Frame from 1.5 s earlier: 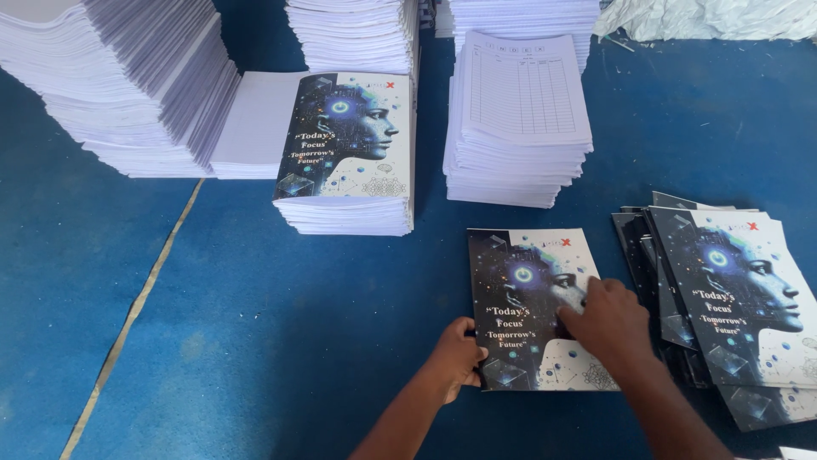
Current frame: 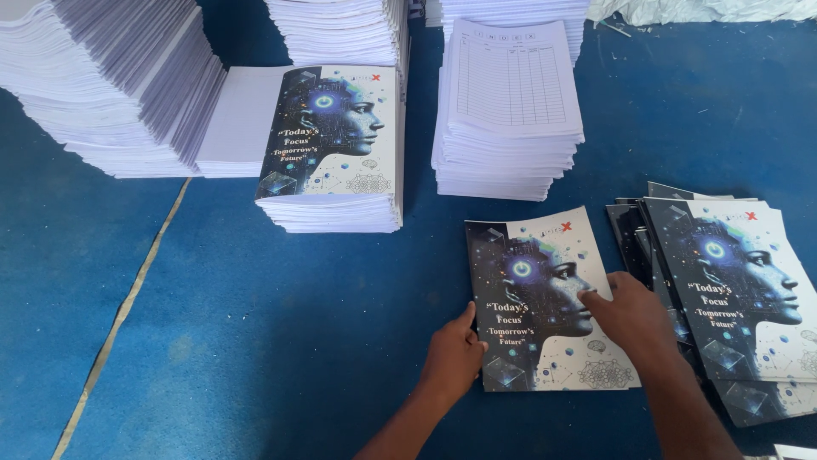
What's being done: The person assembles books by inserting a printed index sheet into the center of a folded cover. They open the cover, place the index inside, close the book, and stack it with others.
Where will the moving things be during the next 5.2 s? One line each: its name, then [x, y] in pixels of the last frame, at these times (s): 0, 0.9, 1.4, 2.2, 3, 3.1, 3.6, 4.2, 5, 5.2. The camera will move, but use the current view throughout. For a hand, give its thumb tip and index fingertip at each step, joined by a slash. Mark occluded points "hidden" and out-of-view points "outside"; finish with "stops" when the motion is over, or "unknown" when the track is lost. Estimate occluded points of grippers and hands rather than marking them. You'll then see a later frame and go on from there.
folded book cover with blue face artwork: [548, 300] [543, 294] [545, 291] [530, 297] [504, 300] [501, 301] [495, 298] [492, 299] [490, 309] [487, 309]
left hand: [482, 347]/[468, 305] [483, 332]/[475, 313] [484, 329]/[476, 312] [473, 309]/[469, 297] [448, 285]/[455, 283] [447, 289]/[451, 283] [390, 252]/[430, 262] [401, 266]/[411, 259] [380, 295]/[391, 286] [372, 300]/[380, 299]
right hand: [582, 296]/[608, 288] [596, 286]/[610, 265] [587, 277]/[588, 256] [561, 257]/[532, 264] [471, 310]/[491, 279] [470, 314]/[489, 281] [471, 327]/[489, 305] [475, 337]/[496, 306] [486, 327]/[502, 298] [487, 332]/[511, 286]

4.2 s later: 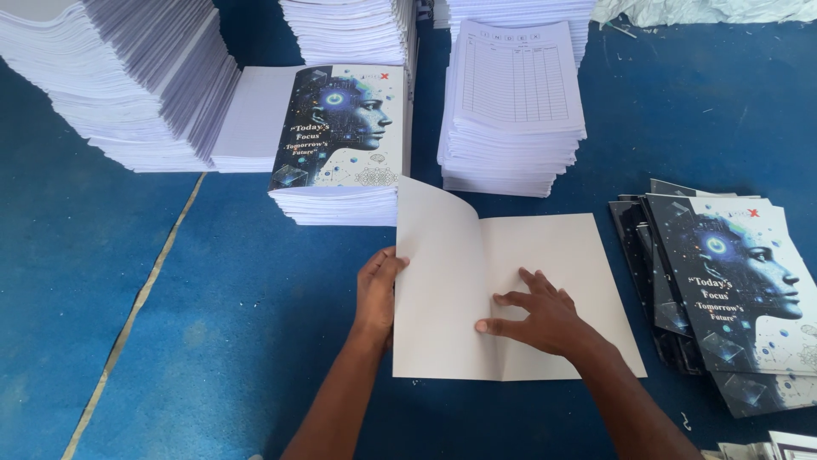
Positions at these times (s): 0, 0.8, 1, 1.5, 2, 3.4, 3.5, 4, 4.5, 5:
folded book cover with blue face artwork: [495, 293] [494, 304] [491, 304] [488, 308] stops
left hand: [406, 259]/[416, 253] [385, 288]/[396, 280] [378, 293]/[386, 292] [374, 307]/[350, 286] [375, 311]/[367, 289] [399, 319]/[399, 296] [404, 312]/[403, 290] [453, 210]/[450, 212] [449, 137]/[442, 131] [457, 109]/[445, 118]
right hand: [478, 331]/[500, 302] [489, 321]/[506, 293] [490, 326]/[514, 282] [481, 334]/[501, 281] [477, 336]/[491, 287] [482, 323]/[499, 288] [497, 305]/[502, 290] [506, 302]/[508, 299] [496, 300]/[504, 300] [494, 306]/[501, 301]

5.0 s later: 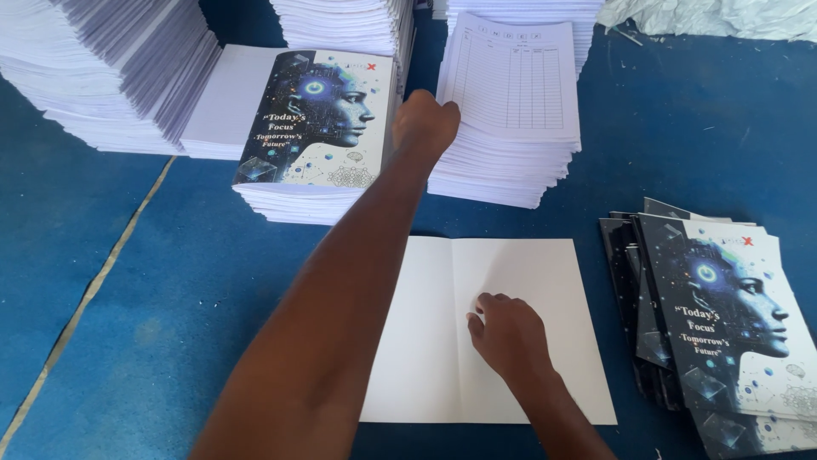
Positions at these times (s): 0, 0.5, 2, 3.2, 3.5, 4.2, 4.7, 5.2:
bundle of printed index sheets: [512, 74] [515, 76] [513, 111] [529, 218] [539, 251] [544, 277] [548, 286] [545, 294]
left hand: [449, 108]/[437, 116] [456, 110]/[438, 113] [475, 161]/[473, 159] [471, 289]/[474, 277] [482, 318]/[485, 305] [493, 343]/[496, 331] [491, 354]/[488, 355] [362, 311]/[346, 298]
right hand: [474, 317]/[482, 312] [473, 320]/[481, 312] [474, 316]/[482, 306] [565, 270]/[573, 253] [583, 265]/[579, 264] [580, 290]/[579, 277] [584, 300]/[582, 282] [580, 310]/[577, 288]

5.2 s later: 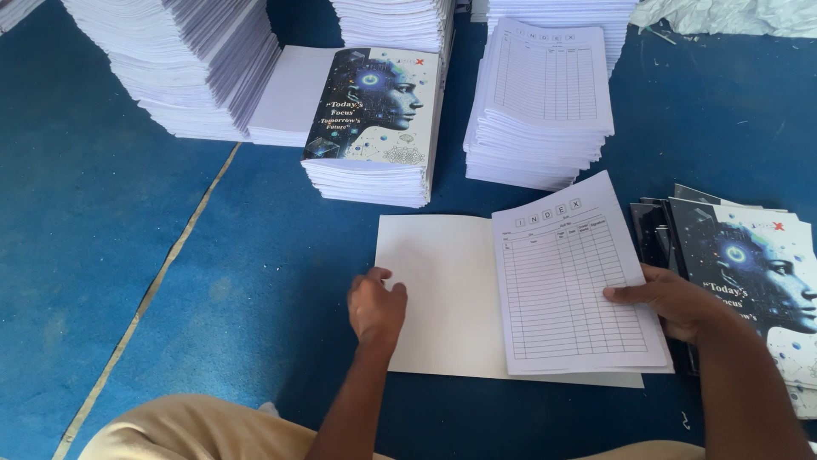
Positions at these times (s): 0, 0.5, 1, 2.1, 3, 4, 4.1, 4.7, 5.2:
folded book cover with blue face artwork: [498, 296] [499, 296] [496, 295] [487, 291] [486, 289] [469, 286] [476, 281] [509, 271] [527, 279]
bundle of printed index sheets: [573, 279] [573, 282] [569, 284] [555, 286] [554, 284] [534, 287] [534, 287] [558, 287] hidden
left hand: [399, 288]/[384, 276] [401, 283]/[358, 273] [396, 278]/[376, 271] [428, 254]/[435, 249] [443, 239]/[457, 255] [457, 268]/[473, 276] [460, 267]/[469, 276] [461, 303]/[468, 270] [470, 296]/[470, 270]
right hand: [609, 293]/[605, 275] [606, 295]/[603, 279] [602, 298]/[599, 282] [588, 298]/[587, 283] [587, 296]/[586, 280] [564, 299]/[563, 285] [562, 298]/[562, 286] [555, 299]/[554, 286] [564, 292]/[562, 289]

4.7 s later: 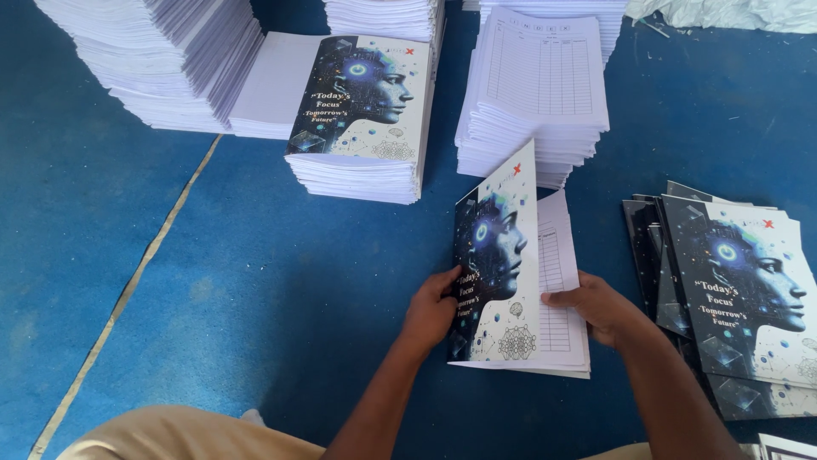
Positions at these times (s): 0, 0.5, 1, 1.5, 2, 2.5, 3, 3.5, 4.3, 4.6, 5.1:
folded book cover with blue face artwork: [500, 268] [519, 276] [525, 280] [526, 281] [526, 282] [519, 279] [529, 269] [517, 262] [509, 254] [511, 251] [505, 244]
left hand: [452, 300]/[459, 267] [461, 293]/[461, 267] [463, 292]/[463, 267] [461, 292]/[463, 268] [465, 295]/[465, 270] [452, 286]/[453, 271] [458, 273]/[466, 276] [467, 267]/[465, 272] stops
right hand: [546, 296]/[545, 283] [555, 288]/[553, 285] [563, 285]/[559, 279] [562, 287]/[562, 282] [558, 295]/[562, 286] [558, 285]/[552, 287] [549, 274]/[545, 276] [537, 270]/[529, 274] [552, 284]/[545, 273] [556, 280]/[554, 272] [576, 246]/[549, 264]

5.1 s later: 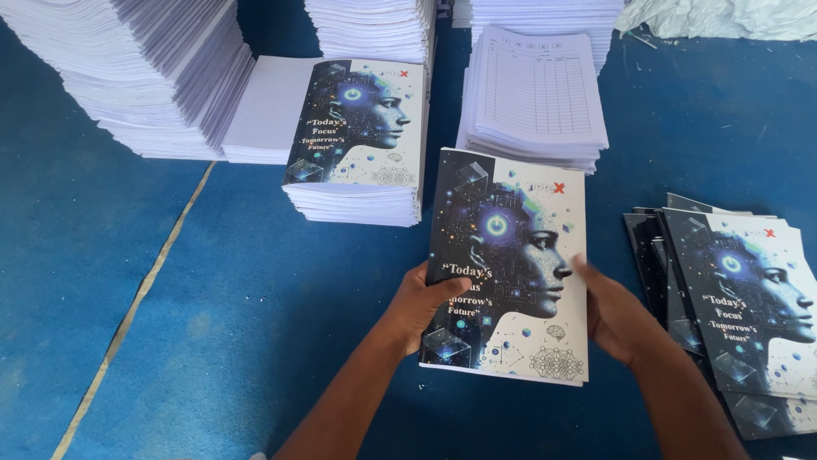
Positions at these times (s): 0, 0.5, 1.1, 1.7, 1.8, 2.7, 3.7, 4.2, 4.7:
folded book cover with blue face artwork: [508, 262] [502, 251] [506, 251] [514, 225] [516, 207] [390, 109] [364, 118] [369, 122] [363, 118]
left hand: [471, 283]/[470, 274] [467, 275]/[466, 264] [467, 272]/[467, 263] [400, 229]/[461, 242] [415, 236]/[450, 248] [476, 270]/[483, 278] [480, 273]/[491, 283] [489, 280]/[493, 285] [487, 299]/[484, 279]
right hand: [579, 261]/[553, 279] [551, 304]/[548, 297] [566, 331]/[563, 324] [583, 313]/[574, 299] [580, 297]/[570, 284] [440, 168]/[437, 161] [402, 165]/[420, 146] [406, 180]/[446, 156] [410, 170]/[458, 159]

